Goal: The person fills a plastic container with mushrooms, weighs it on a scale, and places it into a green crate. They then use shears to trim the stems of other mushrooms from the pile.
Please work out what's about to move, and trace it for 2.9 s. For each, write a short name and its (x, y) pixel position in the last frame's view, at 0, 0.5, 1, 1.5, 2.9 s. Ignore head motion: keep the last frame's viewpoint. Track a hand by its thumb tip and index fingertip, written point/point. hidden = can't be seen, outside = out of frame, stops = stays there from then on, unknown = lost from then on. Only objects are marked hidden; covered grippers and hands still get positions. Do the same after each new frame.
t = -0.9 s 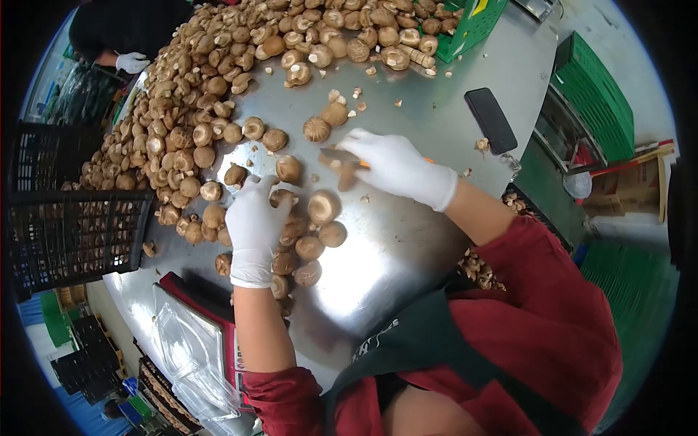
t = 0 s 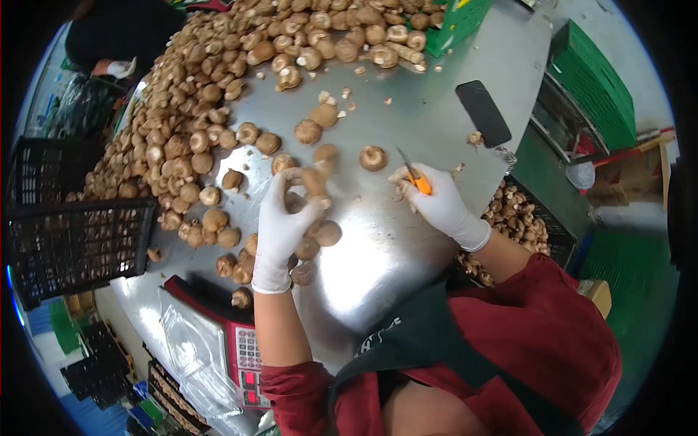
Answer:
orange-handled knife: (417, 180) (398, 188) (407, 174) (383, 132) (381, 129)
brown mushroom: (325, 158) (333, 165) (333, 165) (339, 158) hidden
handful of brown mushrooms: (309, 190) (273, 265) (191, 399) (191, 372) hidden
large brown mushroom: (316, 206) (316, 206) (316, 206) (316, 206) (311, 230)
left hand: (323, 198)/(310, 175) (241, 273)/(265, 240) (176, 394)/(169, 386) (172, 367)/(154, 369) (314, 227)/(310, 204)
right hand: (399, 186)/(394, 180) (384, 200)/(379, 187) (390, 184)/(382, 179) (390, 138)/(383, 125) (390, 140)/(382, 124)

